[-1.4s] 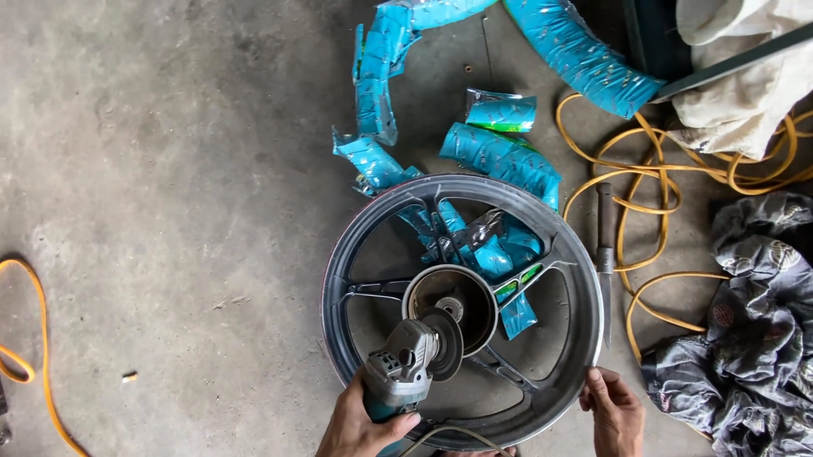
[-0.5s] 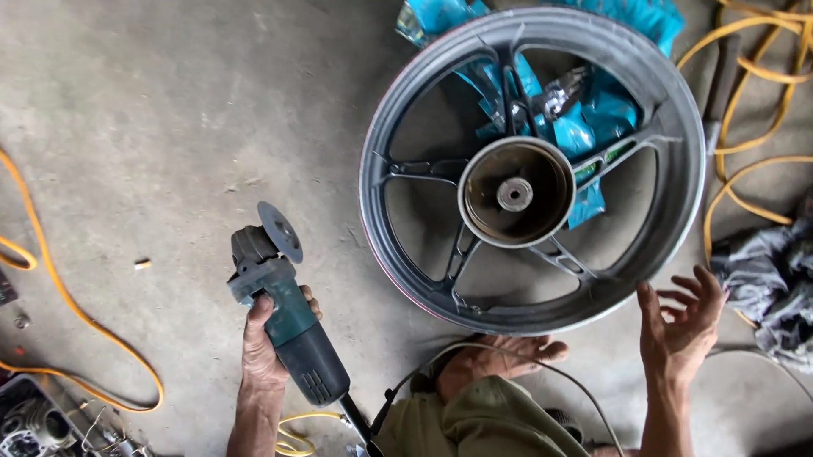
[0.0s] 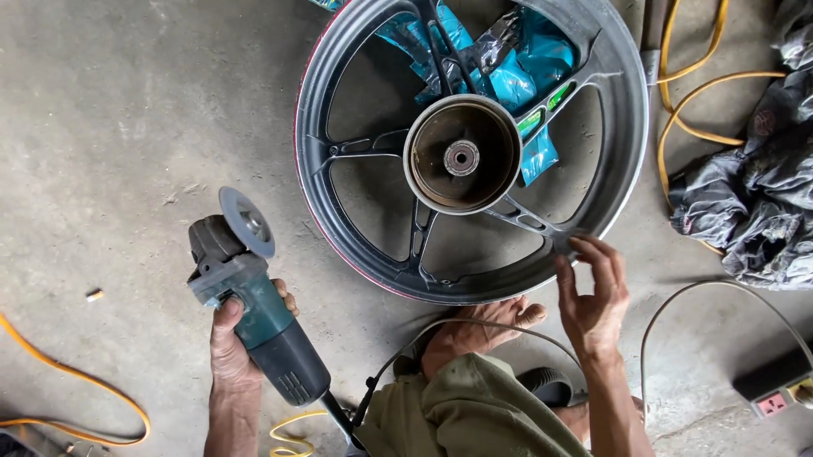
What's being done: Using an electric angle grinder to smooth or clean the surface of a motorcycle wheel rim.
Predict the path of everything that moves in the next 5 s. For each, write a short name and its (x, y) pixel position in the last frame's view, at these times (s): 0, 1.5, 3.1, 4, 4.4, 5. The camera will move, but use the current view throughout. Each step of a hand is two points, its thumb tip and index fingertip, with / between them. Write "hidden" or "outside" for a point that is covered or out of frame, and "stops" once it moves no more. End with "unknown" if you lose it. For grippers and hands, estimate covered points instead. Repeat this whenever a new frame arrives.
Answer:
teal and grey angle grinder: (250, 298) (274, 266) (271, 276) (253, 247) (259, 257) (265, 279)
dark five-spoke motorcycle wheel rim: (465, 151) (555, 146) hidden (459, 175) (452, 163) (466, 172)
left hand: (236, 304)/(266, 274) (245, 271)/(296, 254) (247, 288)/(293, 273) (500, 315)/(507, 305) (272, 268)/(293, 257) (238, 294)/(288, 267)
right hand: (559, 258)/(572, 242) (777, 233)/(751, 259) unknown

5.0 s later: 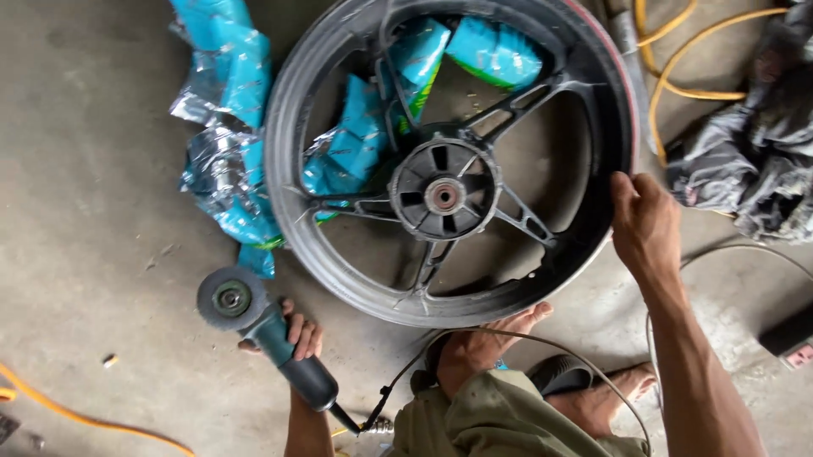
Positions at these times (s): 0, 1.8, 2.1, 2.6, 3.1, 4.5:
teal and grey angle grinder: (264, 330) (234, 268) (253, 280) (258, 297) (312, 249) (571, 198)
dark five-spoke motorcycle wheel rim: (446, 184) (413, 147) (434, 143) (445, 147) (445, 147) (446, 138)
left hand: (242, 351)/(285, 314) (443, 387)/(449, 384) (470, 346)/(479, 341) (483, 322)/(485, 304) (314, 259)/(326, 213) (567, 236)/(564, 173)
right hand: (619, 177)/(629, 212) (557, 224)/(558, 235) (590, 165)/(585, 188) (495, 300)/(512, 290) (440, 340)/(414, 279) (427, 295)/(432, 270)

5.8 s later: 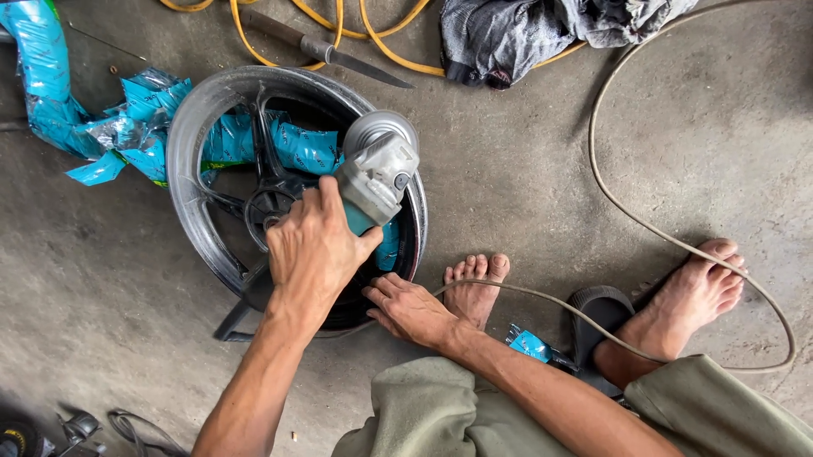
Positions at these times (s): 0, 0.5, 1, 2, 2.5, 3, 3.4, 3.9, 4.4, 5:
teal and grey angle grinder: (356, 203) (348, 191) (332, 194) (334, 197) (354, 262) (363, 274) (362, 234) (354, 266) (356, 283) (355, 258)
left hand: (385, 222)/(328, 188) (377, 220)/(323, 174) (364, 216)/(306, 180) (361, 217)/(310, 186) (373, 277)/(335, 237) (384, 295)/(348, 252) (388, 258)/(340, 215) (373, 291)/(337, 248) (370, 305)/(342, 265) (372, 280)/(338, 238)
right hand: (368, 312)/(366, 293) (368, 316)/(367, 300) (376, 324)/(383, 324) (378, 330)/(387, 325) (372, 328)/(380, 325) (377, 329)/(382, 327) (376, 332)/(380, 328) (377, 357)/(368, 342) (386, 366)/(366, 344) (385, 362)/(368, 338)

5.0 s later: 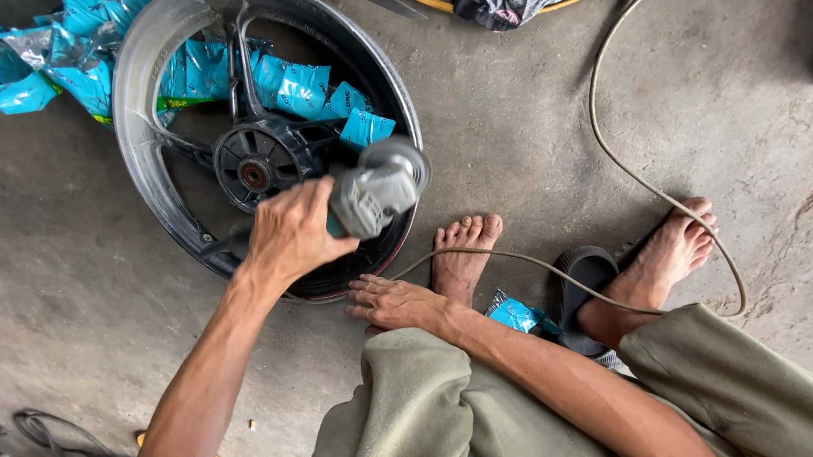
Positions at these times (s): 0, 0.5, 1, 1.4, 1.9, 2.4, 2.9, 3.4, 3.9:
teal and grey angle grinder: (348, 209) (332, 151) (343, 165) (344, 235) (346, 141) (357, 208) (273, 54) (215, 68) (238, 50)
left hand: (366, 234)/(330, 186) (357, 180)/(312, 138) (364, 199)/(322, 152) (360, 265)/(331, 216) (370, 172)/(323, 127) (374, 236)/(340, 186) (309, 79)/(237, 46) (253, 87)/(181, 73) (274, 68)/(216, 62)
right hand: (367, 332)/(349, 308) (366, 325)/(352, 302) (367, 324)/(354, 301) (363, 333)/(353, 308) (364, 321)/(356, 302) (366, 311)/(360, 295) (393, 252)/(387, 221) (375, 149)/(366, 86) (392, 179)/(387, 117)

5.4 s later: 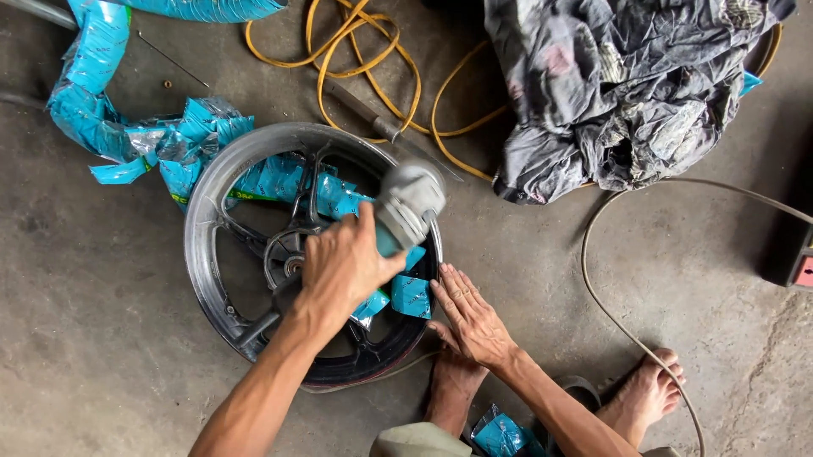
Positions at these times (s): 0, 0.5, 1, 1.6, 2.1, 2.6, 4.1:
teal and grey angle grinder: (391, 228) (377, 228) (381, 243) (374, 233) (250, 361) (272, 378) (219, 391)
dark five-spoke motorcycle wheel rim: (309, 258) (310, 261) (310, 260) (308, 261) (295, 270) (290, 268) (277, 277)
left hand: (407, 251)/(363, 209) (393, 250)/(356, 213) (399, 264)/(362, 231) (397, 258)/(347, 223) (276, 356)/(248, 342) (299, 389)/(271, 379) (200, 413)/(224, 371)
right hand: (426, 324)/(430, 282) (431, 331)/(436, 292) (433, 332)/(436, 294) (450, 310)/(450, 290) (415, 266)/(423, 219) (374, 198)/(367, 144) (407, 330)/(392, 301)

